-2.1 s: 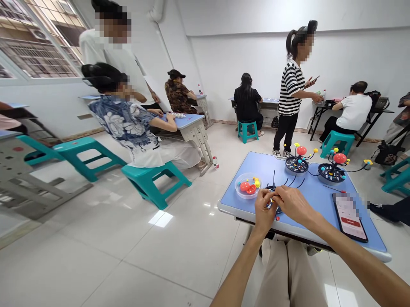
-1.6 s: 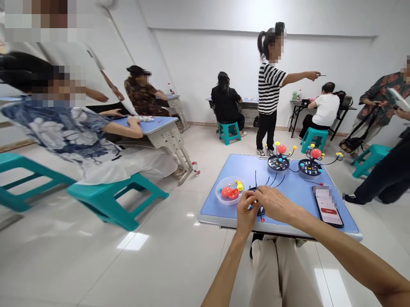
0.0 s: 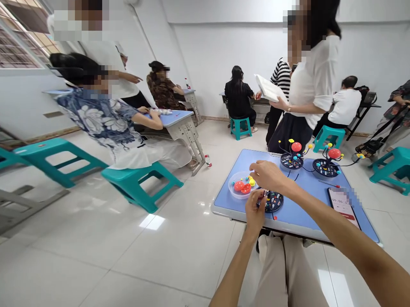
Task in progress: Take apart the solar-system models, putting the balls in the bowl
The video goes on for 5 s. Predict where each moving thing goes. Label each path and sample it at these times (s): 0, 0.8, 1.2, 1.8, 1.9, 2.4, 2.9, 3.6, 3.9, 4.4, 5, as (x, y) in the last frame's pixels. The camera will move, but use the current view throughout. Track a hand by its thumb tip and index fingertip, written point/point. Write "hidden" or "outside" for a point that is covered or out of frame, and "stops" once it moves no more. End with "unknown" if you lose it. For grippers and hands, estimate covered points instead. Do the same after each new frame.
left hand: (266, 196)/(267, 193) (275, 219)/(281, 218) (274, 217)/(281, 219) (274, 219)/(273, 209) (272, 220)/(272, 210) (260, 214)/(262, 208) (264, 195)/(259, 192) (271, 196)/(268, 190) (277, 194)/(275, 188) (279, 192)/(279, 191) (279, 192)/(279, 193)
right hand: (253, 173)/(252, 174) (275, 215)/(276, 219) (283, 220)/(275, 225) (250, 173)/(247, 175) (249, 174)/(246, 175) (263, 168)/(260, 171) (288, 200)/(282, 202) (279, 188)/(277, 191) (284, 190)/(282, 193) (280, 189)/(279, 190) (280, 187)/(278, 187)

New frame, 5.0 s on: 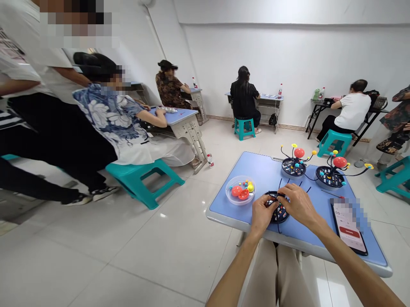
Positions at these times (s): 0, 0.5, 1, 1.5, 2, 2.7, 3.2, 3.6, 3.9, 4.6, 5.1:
short black model arm: (274, 196) (270, 201) (253, 192) (251, 196) (171, 206) (236, 182) hidden hidden hidden hidden hidden
short black model arm: hidden hidden hidden hidden hidden hidden hidden (270, 193) (271, 195) (272, 191) (254, 192)
left hand: (278, 201)/(278, 202) (276, 203)/(275, 200) (251, 197)/(250, 189) (246, 198)/(246, 193) (181, 201)/(184, 204) (235, 183)/(239, 181) (238, 183)/(241, 183) (260, 199)/(260, 194) (269, 197)/(271, 193) (269, 192)/(269, 185) (239, 180)/(240, 187)
right hand: (280, 196)/(277, 196) (258, 177)/(258, 179) (258, 192)/(249, 198) (258, 196)/(257, 198) (269, 175)/(267, 183) (242, 182)/(242, 181) (244, 178)/(237, 182) (278, 196)/(275, 196) (278, 200)/(275, 201) (279, 194)/(276, 194) (264, 195)/(263, 202)

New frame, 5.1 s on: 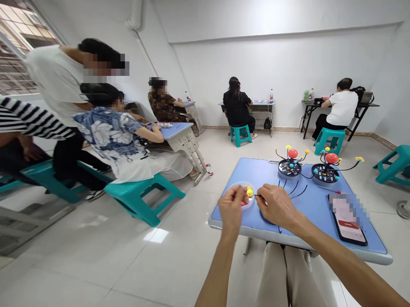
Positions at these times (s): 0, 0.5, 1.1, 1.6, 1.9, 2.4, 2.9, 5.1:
short black model arm: (252, 195) (234, 190) hidden hidden hidden hidden hidden hidden
thin black model arm: hidden hidden hidden (272, 201) (274, 201) (273, 198) (255, 190) (236, 189)
left hand: (237, 185)/(238, 191) (230, 193)/(237, 192) (249, 204)/(252, 199) (272, 208)/(272, 202) (273, 207)/(275, 202) (273, 209)/(274, 202) (257, 188)/(255, 187) (230, 200)/(237, 196)
right hand: (262, 197)/(262, 204) (245, 189)/(244, 189) (274, 190)/(272, 195) (280, 201)/(273, 202) (280, 200)/(275, 202) (279, 197)/(275, 198) (259, 191)/(258, 194) (244, 179)/(245, 181)

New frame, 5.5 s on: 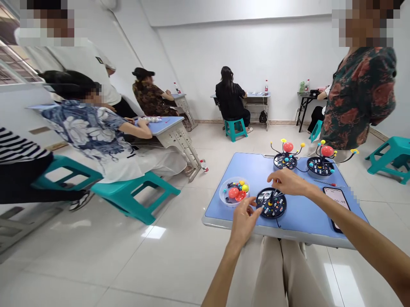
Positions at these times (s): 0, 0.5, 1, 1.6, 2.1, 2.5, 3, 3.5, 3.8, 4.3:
curved black model arm: hidden (268, 196) (267, 196) (262, 192) (258, 189) (245, 193) (235, 189) (232, 191) (229, 188) (233, 175)
left hand: (259, 207)/(256, 197) (269, 199)/(269, 198) (269, 197)/(270, 198) (269, 193)/(269, 193) (259, 187)/(259, 190) (244, 187)/(247, 194) (234, 186)/(236, 192) (229, 189)/(232, 197) (227, 185)/(230, 192) (239, 189)/(237, 184)
right hand: (274, 183)/(267, 184) (275, 198)/(269, 198) (274, 198)/(271, 200) (271, 194)/(268, 196) (265, 192)/(263, 194) (255, 196)/(256, 204) (242, 191)/(241, 199) (242, 196)/(243, 203) (237, 191)/(237, 199) (237, 183)/(238, 187)

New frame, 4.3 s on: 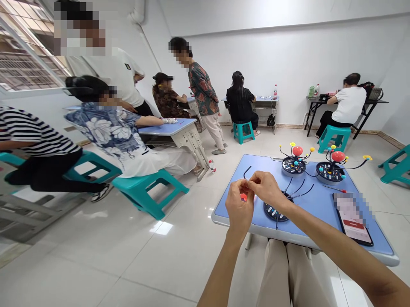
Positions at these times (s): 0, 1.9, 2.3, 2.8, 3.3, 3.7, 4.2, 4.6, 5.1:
long curved black model arm: (277, 222) (277, 222) (277, 222) (277, 222) (285, 220) (293, 220) (297, 215) (296, 216) (291, 206)
left hand: (250, 188)/(249, 184) (236, 194)/(240, 192) (236, 197)/(242, 194) (257, 208)/(262, 206) (282, 203)/(285, 196) (280, 202)/(283, 199) (276, 202)/(276, 195) (276, 204)/(275, 195) (278, 202)/(281, 200)

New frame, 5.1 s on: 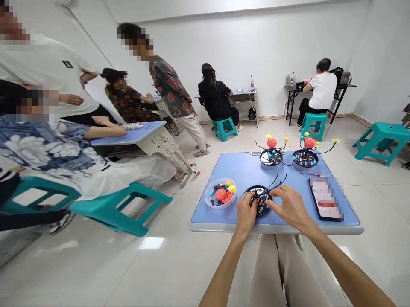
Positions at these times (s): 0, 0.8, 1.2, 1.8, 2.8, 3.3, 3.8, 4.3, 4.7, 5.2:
long curved black model arm: (267, 200) (257, 195) (256, 193) hidden (251, 229) (221, 175) (216, 186) hidden hidden hidden
left hand: (256, 198)/(259, 196) (256, 199)/(259, 198) (256, 200)/(259, 200) (250, 196)/(255, 192) (244, 244)/(250, 239) (199, 203)/(204, 203) (212, 192)/(210, 191) (256, 199)/(256, 195) stops
right hand: (268, 199)/(270, 199) (264, 193)/(263, 196) (265, 190)/(265, 195) (258, 192)/(256, 197) (260, 200)/(261, 213) (222, 177)/(225, 184) (221, 181)/(223, 182) (266, 189)/(264, 191) (264, 195)/(263, 196) (261, 184)/(263, 188)

